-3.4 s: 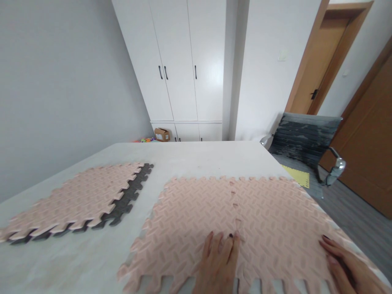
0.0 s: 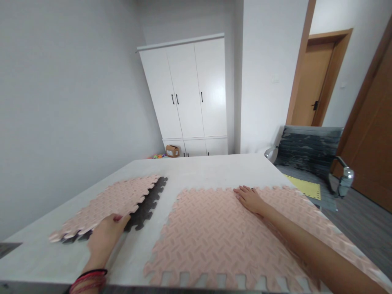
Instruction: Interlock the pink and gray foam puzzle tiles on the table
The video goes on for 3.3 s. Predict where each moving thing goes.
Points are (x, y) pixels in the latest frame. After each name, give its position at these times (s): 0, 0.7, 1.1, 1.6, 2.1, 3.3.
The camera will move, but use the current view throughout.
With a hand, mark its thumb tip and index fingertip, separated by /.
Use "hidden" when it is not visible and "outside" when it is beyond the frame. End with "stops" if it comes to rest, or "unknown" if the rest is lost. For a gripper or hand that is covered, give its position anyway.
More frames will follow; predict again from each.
pink foam puzzle tile: (113, 203) (257, 168) (256, 172) stops
left hand: (129, 215)/(122, 222) (238, 179)/(235, 175) (238, 186)/(236, 181) (248, 194)/(246, 188) (252, 198)/(250, 190) (259, 199)/(255, 192)
right hand: (237, 197)/(235, 191) (291, 165)/(286, 165) (284, 179)/(281, 178) (286, 179)/(284, 178) (286, 180)/(282, 178) (271, 185)/(279, 187)

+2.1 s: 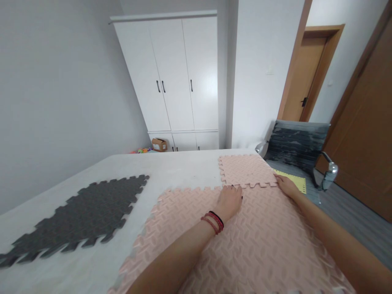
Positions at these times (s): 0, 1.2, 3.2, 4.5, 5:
gray foam puzzle tile: (88, 212) (88, 212) (89, 209) (192, 172) (193, 177)
left hand: (243, 199)/(241, 190) (250, 200)/(245, 192) (117, 223)/(108, 231) (152, 184)/(157, 182) (155, 191)/(157, 188)
right hand: (278, 178)/(274, 175) (262, 184)/(271, 186) (265, 185)/(270, 184) (264, 188)/(267, 185) unknown

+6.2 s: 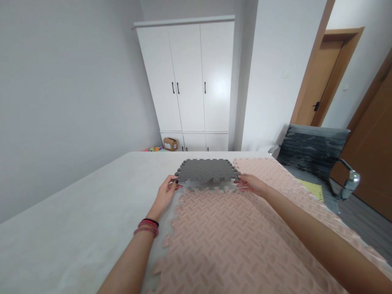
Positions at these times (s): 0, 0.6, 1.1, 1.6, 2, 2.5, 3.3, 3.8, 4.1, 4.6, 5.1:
gray foam puzzle tile: (208, 170) (217, 173) stops
left hand: (178, 182)/(178, 180) (191, 190)/(193, 188) (192, 190)/(191, 187) (191, 190)/(190, 186) (190, 190)/(188, 187) (190, 191)/(188, 187) (201, 199)/(205, 191) (202, 200)/(204, 190) (198, 197)/(200, 193) (196, 195)/(198, 197) (195, 196)/(198, 197)
right hand: (238, 176)/(236, 178) (246, 185)/(247, 183) (245, 186)/(247, 184) (245, 187)/(244, 179) (244, 187)/(245, 182) (244, 187)/(243, 182) (220, 200)/(218, 195) (226, 203)/(223, 193) (230, 203)/(230, 193) (227, 201)/(231, 192) (244, 179)/(240, 173)

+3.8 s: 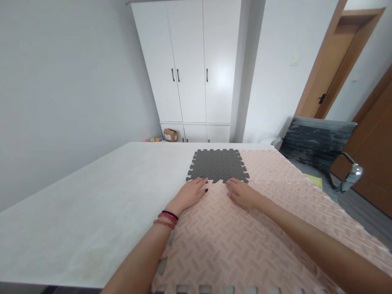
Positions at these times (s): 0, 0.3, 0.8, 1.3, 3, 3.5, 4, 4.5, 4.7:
left hand: (205, 190)/(208, 181) (202, 187)/(203, 184) (200, 185)/(201, 187) (198, 186)/(201, 187) (198, 189)/(201, 186) (198, 190)/(200, 187) (197, 190)/(202, 183) stops
right hand: (230, 193)/(226, 183) (234, 193)/(233, 184) (231, 191)/(234, 183) (247, 171)/(243, 165) unknown

